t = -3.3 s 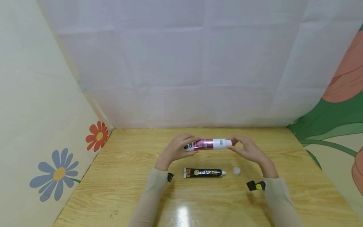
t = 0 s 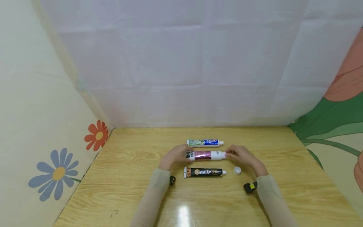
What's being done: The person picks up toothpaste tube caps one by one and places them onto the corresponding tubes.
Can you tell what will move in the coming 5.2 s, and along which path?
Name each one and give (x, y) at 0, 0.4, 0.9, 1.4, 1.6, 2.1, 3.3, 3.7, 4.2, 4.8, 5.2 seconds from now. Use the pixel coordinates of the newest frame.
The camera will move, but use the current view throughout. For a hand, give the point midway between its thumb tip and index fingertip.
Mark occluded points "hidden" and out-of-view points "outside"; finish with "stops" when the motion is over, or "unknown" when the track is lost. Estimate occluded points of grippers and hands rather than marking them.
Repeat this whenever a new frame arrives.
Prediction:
black toothpaste tube: (205, 172) (205, 172) (205, 172) (205, 172) (205, 172) (205, 172) (204, 171) (204, 170) (204, 166) (204, 157) (203, 150)
white cap of the black tube: (238, 170) (238, 170) (238, 170) (238, 170) (238, 170) (238, 170) (237, 169) (235, 167) (234, 162) (232, 155) (231, 150)
left hand: (187, 157) (187, 157) (192, 155) (195, 162) (197, 166) (197, 172) (197, 171) (197, 170) (195, 167) (195, 157) (193, 151)
right hand: (219, 154) (219, 154) (218, 155) (220, 156) (221, 157) (225, 167) (227, 171) (226, 169) (225, 164) (223, 157) (222, 151)

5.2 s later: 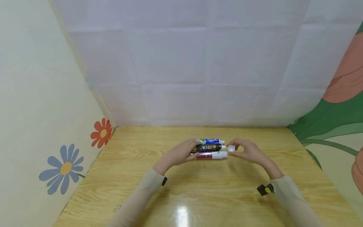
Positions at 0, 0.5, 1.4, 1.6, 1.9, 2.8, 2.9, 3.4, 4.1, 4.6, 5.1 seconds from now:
black toothpaste tube: (204, 148) (204, 143) (204, 141) (205, 141) stops
white cap of the black tube: (231, 149) (230, 142) stops
right hand: (222, 150) (220, 144) (220, 142) (220, 142) (219, 143) (220, 145) (220, 145) (224, 145) stops

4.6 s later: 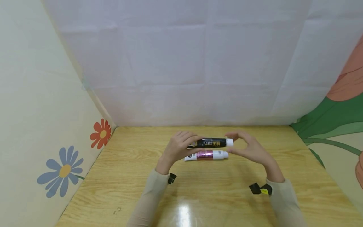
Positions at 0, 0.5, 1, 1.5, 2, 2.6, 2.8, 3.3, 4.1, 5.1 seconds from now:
right hand: (220, 143) (223, 144) (222, 145) (223, 146) (226, 146) (227, 146) (227, 146) (221, 144) (221, 145) (225, 148)

